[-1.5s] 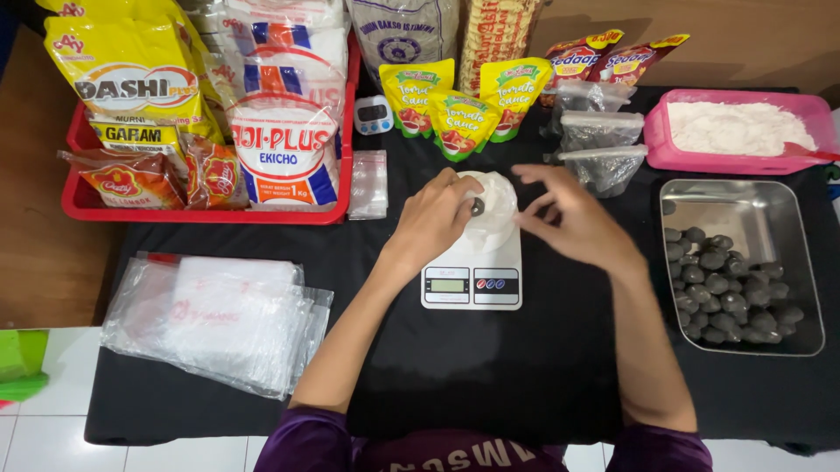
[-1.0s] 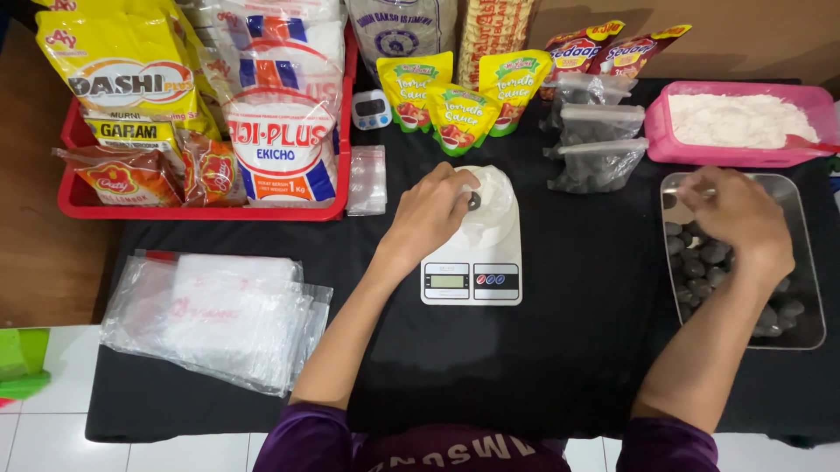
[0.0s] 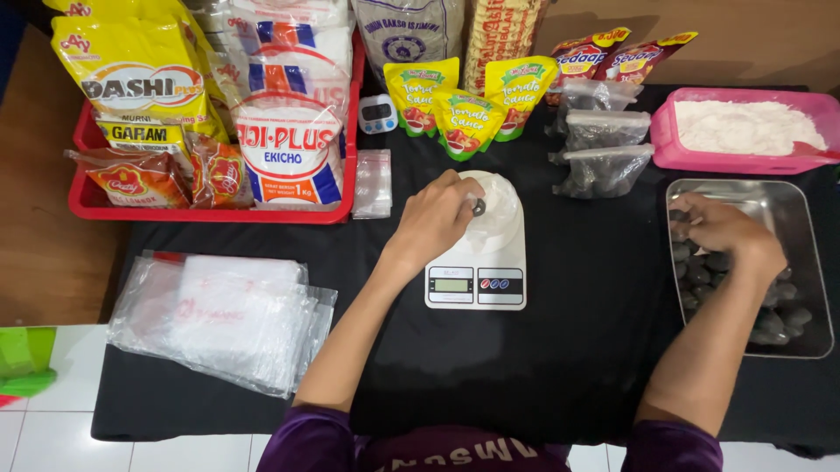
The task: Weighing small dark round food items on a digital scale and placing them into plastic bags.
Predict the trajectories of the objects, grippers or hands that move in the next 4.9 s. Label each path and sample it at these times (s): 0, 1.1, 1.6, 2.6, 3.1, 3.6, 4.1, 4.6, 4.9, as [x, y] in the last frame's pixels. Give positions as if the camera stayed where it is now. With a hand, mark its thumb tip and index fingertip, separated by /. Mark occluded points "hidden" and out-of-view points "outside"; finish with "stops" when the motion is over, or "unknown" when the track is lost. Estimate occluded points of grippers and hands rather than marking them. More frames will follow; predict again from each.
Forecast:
dark round food ball: [679, 215] [560, 184] [526, 195] [497, 203] [483, 209] [481, 207] [480, 206] hidden hidden
right hand: [688, 233]/[672, 210] [563, 196]/[550, 171] [530, 206]/[523, 183] [500, 218]/[502, 193] [505, 212]/[504, 189] [508, 210]/[503, 189] [512, 216]/[505, 188] [597, 205]/[591, 177] [685, 214]/[682, 192]

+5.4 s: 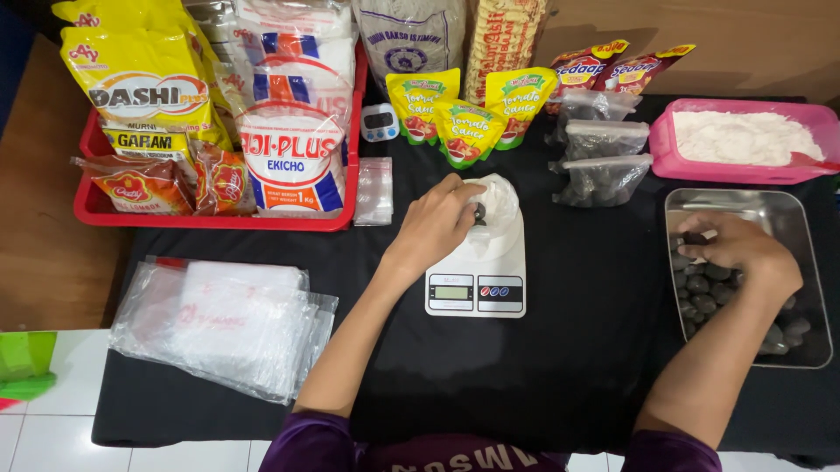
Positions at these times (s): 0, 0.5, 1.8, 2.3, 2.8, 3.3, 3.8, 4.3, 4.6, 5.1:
dark round food ball: [694, 239] [695, 238] [572, 197] [549, 201] [534, 200] [525, 198] [519, 199] [508, 206] [496, 221] [493, 220]
left hand: [467, 211]/[478, 191] [466, 211]/[479, 193] [470, 212]/[483, 197] [471, 213]/[484, 198] [475, 212]/[488, 194] stops
right hand: [689, 257]/[687, 236] [694, 251]/[690, 240] [566, 209]/[565, 184] [546, 211]/[541, 192] [537, 208]/[528, 185] [525, 208]/[519, 182] [516, 204]/[516, 180] [508, 215]/[506, 190] [515, 209]/[506, 195] [518, 212]/[503, 191]

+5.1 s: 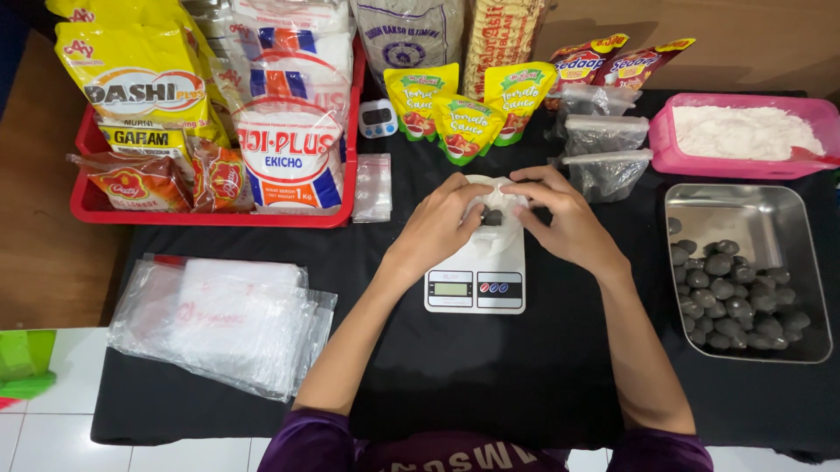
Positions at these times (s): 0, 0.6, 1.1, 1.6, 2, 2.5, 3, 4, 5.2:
dark round food ball: [673, 226] [673, 226] [673, 226] [673, 226] [673, 234] [675, 232] [681, 236] [701, 168] [538, 192]
right hand: [518, 208]/[502, 187] [591, 204]/[587, 173] [696, 246]/[703, 206] [674, 266]/[685, 226] [676, 261]/[677, 231] [677, 247]/[676, 230] [673, 248]/[675, 237] [651, 194]/[671, 160] [530, 207]/[531, 178]

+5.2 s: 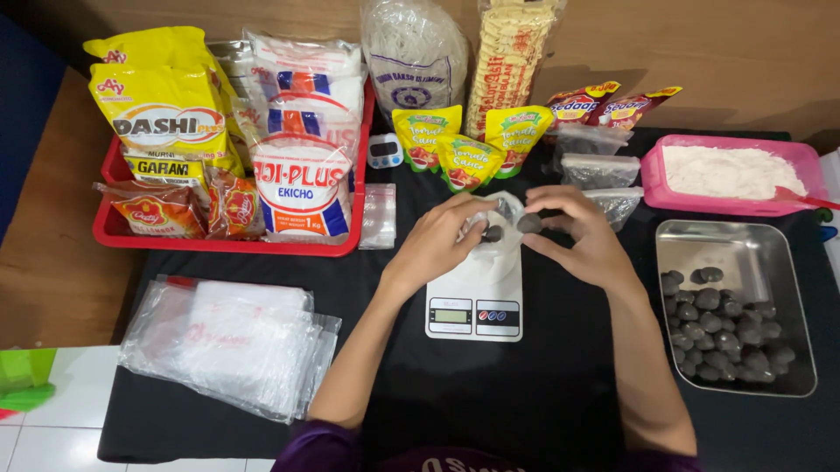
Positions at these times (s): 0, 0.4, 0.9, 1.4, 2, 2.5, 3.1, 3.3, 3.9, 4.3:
dark round food ball: [529, 224] [511, 220] [504, 222] [505, 231] [502, 229] [493, 227] stops
dark round food ball: [675, 278] [675, 278] [675, 278] [675, 278] [675, 278] [675, 278] [675, 278] [675, 278] [675, 272] [678, 257]
right hand: [527, 233]/[528, 207] [510, 237]/[515, 209] [508, 240]/[512, 211] [528, 235]/[513, 228] [521, 239]/[520, 241] [548, 252]/[542, 230] [684, 268]/[697, 250] [677, 281]/[683, 263] [670, 284]/[663, 272] [676, 268]/[665, 258]

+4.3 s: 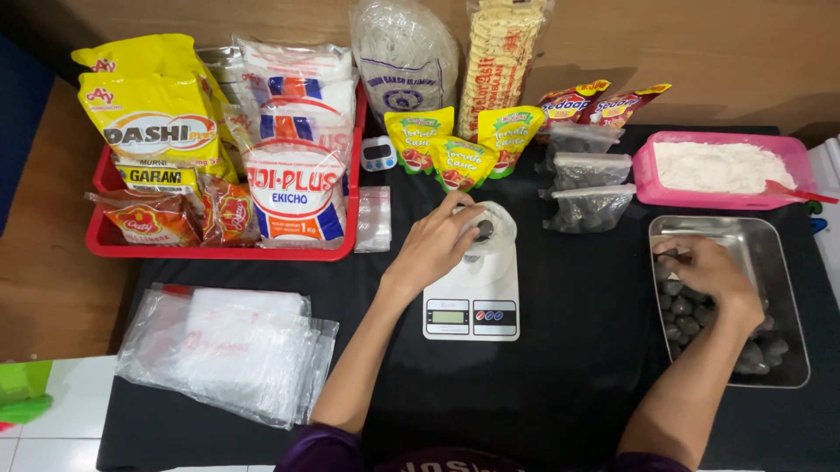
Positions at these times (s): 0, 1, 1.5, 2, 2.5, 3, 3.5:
dark round food ball: [669, 254] [625, 208] [561, 219] [529, 221] [504, 222] [499, 224] [492, 224]
left hand: [471, 234]/[479, 212] [473, 234]/[481, 213] [475, 235]/[485, 215] [478, 237]/[490, 218] [485, 234]/[498, 213] stops
right hand: [669, 265]/[659, 255] [620, 214]/[617, 199] [561, 218]/[555, 205] [531, 228]/[522, 204] [512, 228]/[510, 208] [506, 232]/[503, 210] [514, 229]/[501, 213]

